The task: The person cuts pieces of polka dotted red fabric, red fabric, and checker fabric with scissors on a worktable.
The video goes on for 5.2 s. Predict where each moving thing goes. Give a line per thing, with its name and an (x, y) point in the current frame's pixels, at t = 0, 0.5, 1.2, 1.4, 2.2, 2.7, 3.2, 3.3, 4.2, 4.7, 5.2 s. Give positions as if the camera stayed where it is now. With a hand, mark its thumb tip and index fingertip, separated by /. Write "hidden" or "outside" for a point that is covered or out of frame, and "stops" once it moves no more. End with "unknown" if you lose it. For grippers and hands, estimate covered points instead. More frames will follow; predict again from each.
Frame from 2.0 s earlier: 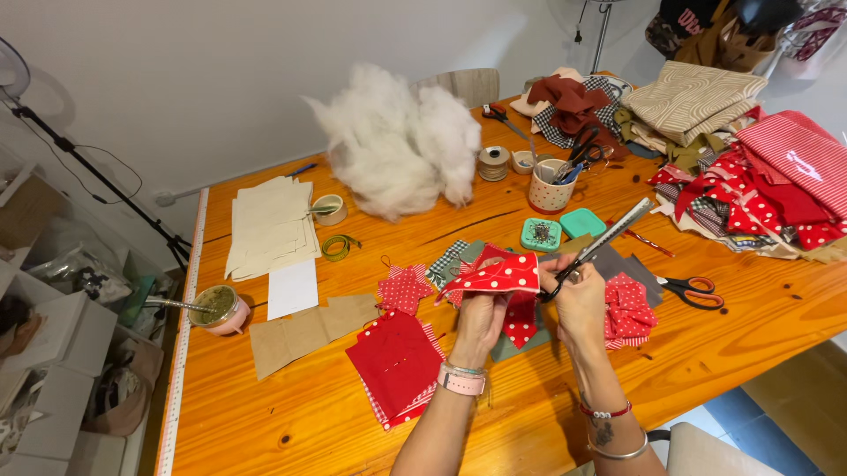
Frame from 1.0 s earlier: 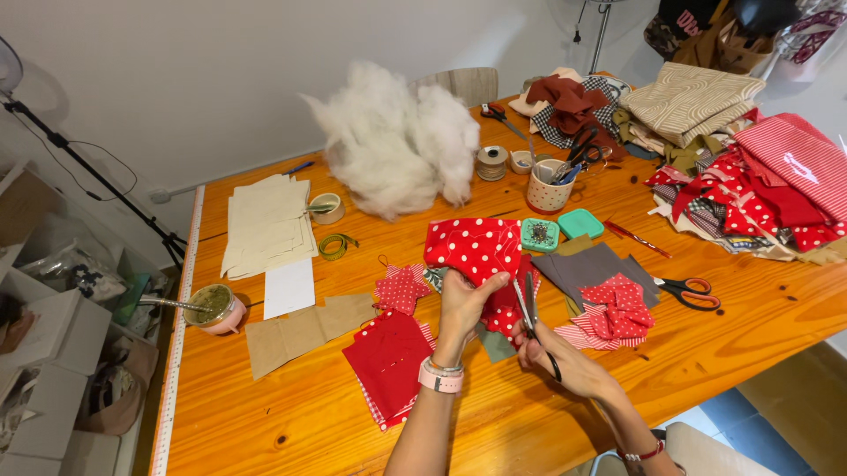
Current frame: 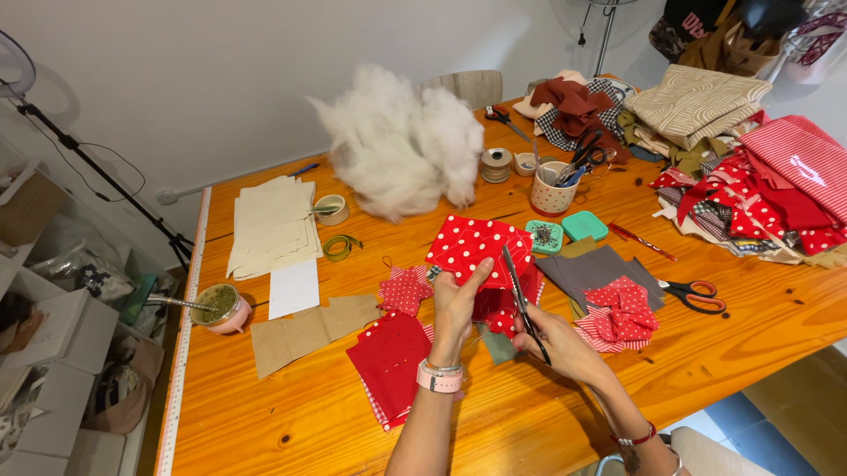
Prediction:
black-handled pinking shears: (521, 304) (531, 295) (524, 285) (523, 285) (547, 314) (544, 309) (546, 304) (547, 306) (534, 292) (523, 290) (527, 301)
red polka dot fabric piece: (479, 254) (489, 259) (488, 256) (487, 256) (490, 284) (480, 272) (482, 277) (483, 277) (500, 275) (492, 275) (492, 265)
left hand: (494, 256)/(485, 256) (512, 270)/(499, 268) (512, 264)/(500, 267) (509, 262)/(499, 262) (486, 273)/(484, 271) (491, 270)/(483, 273) (490, 270)/(484, 276) (487, 271)/(484, 281) (522, 272)/(510, 279) (510, 275)/(501, 280) (472, 255)/(472, 252)
right hand: (507, 347)/(519, 336) (522, 321)/(513, 323) (508, 306)/(503, 309) (498, 311)/(504, 314) (546, 336)/(548, 342) (547, 332)/(550, 339) (548, 335)/(557, 336) (547, 339)/(559, 335) (533, 323)/(529, 334) (511, 325)/(520, 335) (503, 330)/(515, 330)

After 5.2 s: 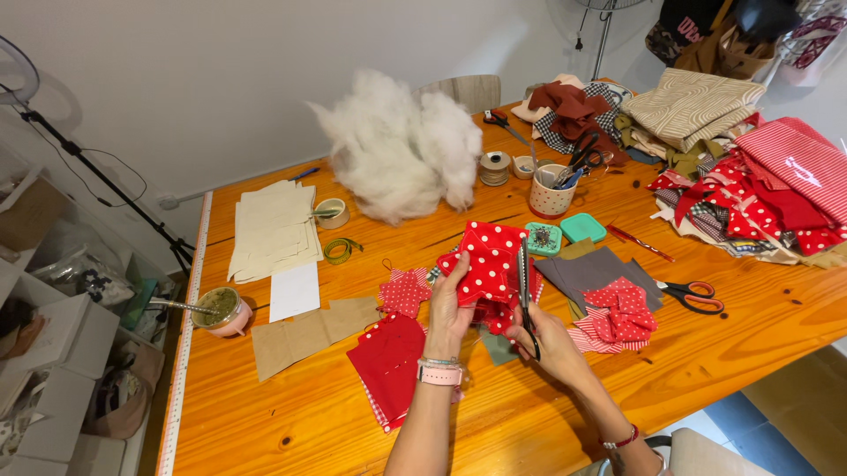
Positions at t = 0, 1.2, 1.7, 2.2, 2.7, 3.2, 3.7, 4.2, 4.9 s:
black-handled pinking shears: (525, 301) (526, 315) (526, 315) (525, 315) (521, 306) (509, 299) (508, 301) (515, 299) (545, 315)
red polka dot fabric piece: (490, 266) (487, 286) (486, 285) (486, 287) (489, 293) (485, 289) (485, 287) (488, 297) (517, 311)
left hand: (470, 256)/(470, 254) (475, 269)/(476, 264) (473, 274)/(473, 269) (488, 275)/(483, 268) (496, 282)/(490, 277) (494, 275)/(488, 276) (486, 261)/(485, 266) (498, 283)/(498, 283) (527, 292)/(521, 299)
right hand: (501, 331)/(513, 331) (525, 340)/(525, 342) (523, 353)/(532, 341) (521, 363)/(533, 345) (521, 340)/(512, 331) (501, 334)/(500, 339) (489, 339)/(496, 339) (516, 332)/(507, 330) (536, 348)/(548, 352)

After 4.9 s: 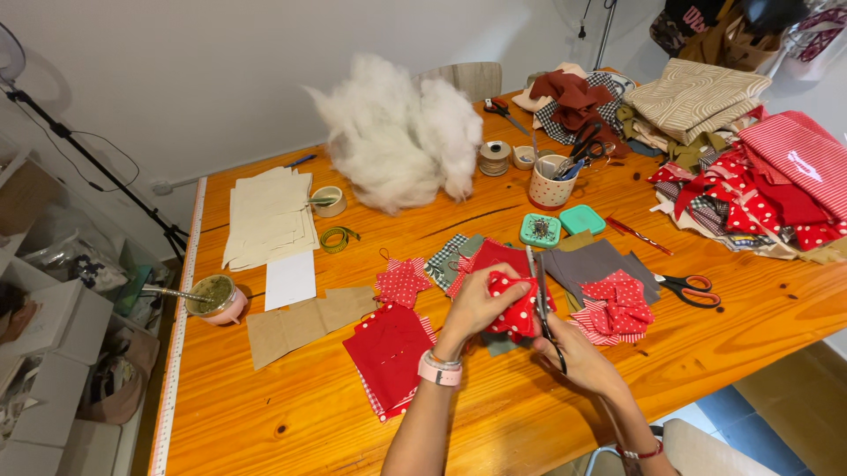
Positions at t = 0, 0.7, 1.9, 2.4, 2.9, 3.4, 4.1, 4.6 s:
black-handled pinking shears: (544, 307) (607, 311) (541, 300) (604, 289) (571, 254) (603, 242) (559, 251) (569, 291)
red polka dot fabric piece: (516, 303) (437, 265) (412, 287) stops
red fabric with stitched star: (500, 260) (500, 260) (500, 260) (524, 278) (565, 247) (566, 267) hidden (508, 263)
polka dot fabric scrap: hidden (512, 321) (521, 339) (567, 332) hidden hidden hidden hidden
left hand: (527, 284)/(521, 291) (417, 252)/(415, 246) (520, 326)/(528, 318) (487, 292)/(481, 285) (512, 280)/(506, 251) (454, 243)/(483, 264) (527, 328)/(521, 322) (485, 273)/(479, 263)
right hand: (535, 340)/(546, 344) (580, 336)/(583, 345) (539, 335)/(542, 326) (560, 314)/(582, 307) (512, 265)/(532, 262) (552, 262)/(583, 260) (537, 291)/(553, 267) (556, 333)/(545, 316)

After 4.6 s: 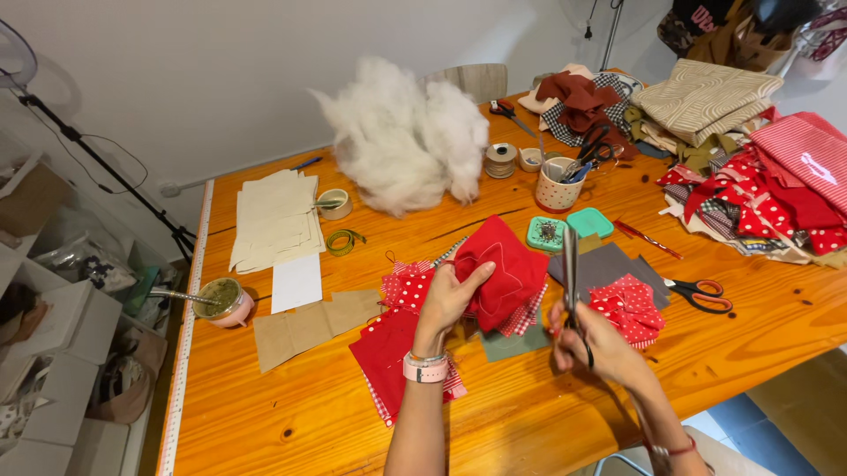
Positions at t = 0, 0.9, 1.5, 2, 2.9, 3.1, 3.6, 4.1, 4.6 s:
black-handled pinking shears: (572, 294) (541, 325) (541, 327) (536, 319) (526, 308) (525, 303) (518, 298) (534, 284) (535, 310)
red fabric with stitched star: (500, 272) (498, 281) (504, 285) (505, 290) (498, 290) (500, 292) (494, 286) (503, 276) (496, 269)
left hand: (487, 276)/(482, 265) (493, 270)/(487, 249) (496, 285)/(486, 252) (500, 290)/(490, 251) (507, 285)/(492, 266) (511, 285)/(497, 269) (506, 280)/(494, 263) (497, 290)/(489, 278) (493, 261)/(484, 262)
right hand: (558, 335)/(548, 319) (540, 358)/(547, 354) (538, 372)/(537, 347) (535, 354)/(526, 336) (524, 360)/(523, 344) (525, 342)/(518, 343) (503, 341)/(508, 353) (506, 321)/(516, 339) (516, 337)/(522, 343)

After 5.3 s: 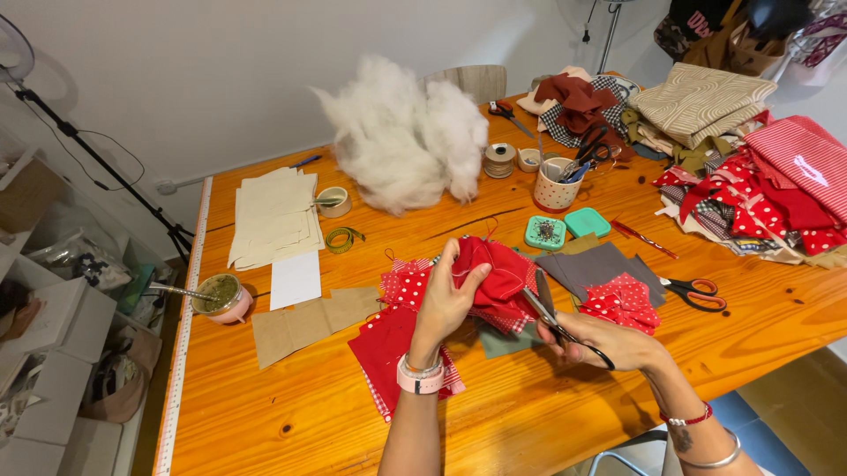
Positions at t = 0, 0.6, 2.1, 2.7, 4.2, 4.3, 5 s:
black-handled pinking shears: (552, 319) (542, 310) (539, 306) (535, 307) (518, 316) (516, 314) (510, 305)
red fabric with stitched star: (494, 278) (491, 282) (473, 280) (485, 287) (480, 299) (479, 297) (484, 294)
left hand: (490, 266)/(476, 261) (512, 282)/(472, 264) (498, 275)/(459, 250) (509, 291)/(470, 260) (486, 262)/(485, 235) (485, 261)/(480, 235) (481, 249)/(471, 242)
right hand: (567, 355)/(548, 348) (542, 347)/(525, 314) (539, 358)/(532, 325) (538, 353)/(515, 308) (513, 361)/(511, 335) (513, 361)/(511, 337) (506, 344)/(516, 350)

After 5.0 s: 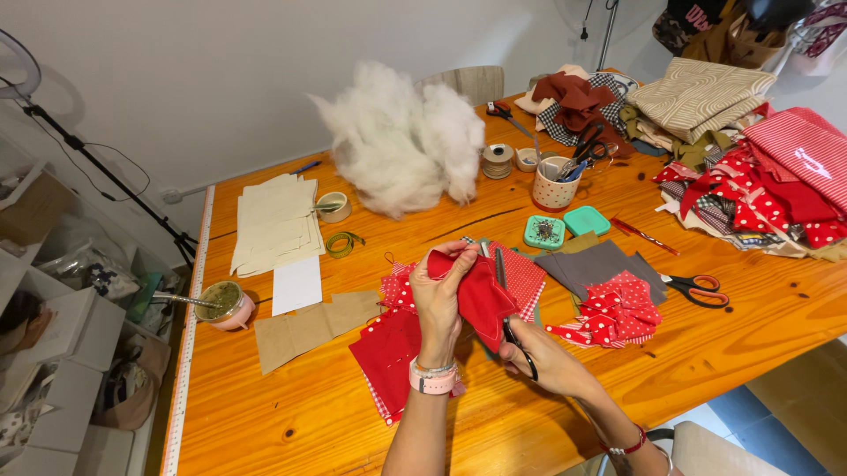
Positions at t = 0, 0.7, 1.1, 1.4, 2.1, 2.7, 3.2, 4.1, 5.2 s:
black-handled pinking shears: (507, 307) (514, 312) (558, 254) (565, 251) (573, 257) (567, 264) (579, 252) (583, 279) (562, 287)
red fabric with stitched star: (479, 296) (483, 300) (497, 309) (488, 309) (492, 317) (496, 313) (506, 301) (508, 265) (513, 270)
left hand: (475, 251)/(465, 245) (481, 254)/(475, 245) (518, 265)/(520, 259) (493, 250)/(502, 243) (511, 275)/(501, 251) (520, 280)/(507, 259) (495, 262)/(486, 271) (519, 265)/(508, 276) (525, 264)/(507, 264)
right hand: (503, 346)/(514, 352) (501, 344)/(519, 346) (512, 291)/(535, 282) (519, 286)/(540, 277) (522, 288)/(547, 281) (523, 301)/(544, 292) (531, 278)/(555, 274) (532, 282)/(554, 284) (521, 306)/(536, 305)

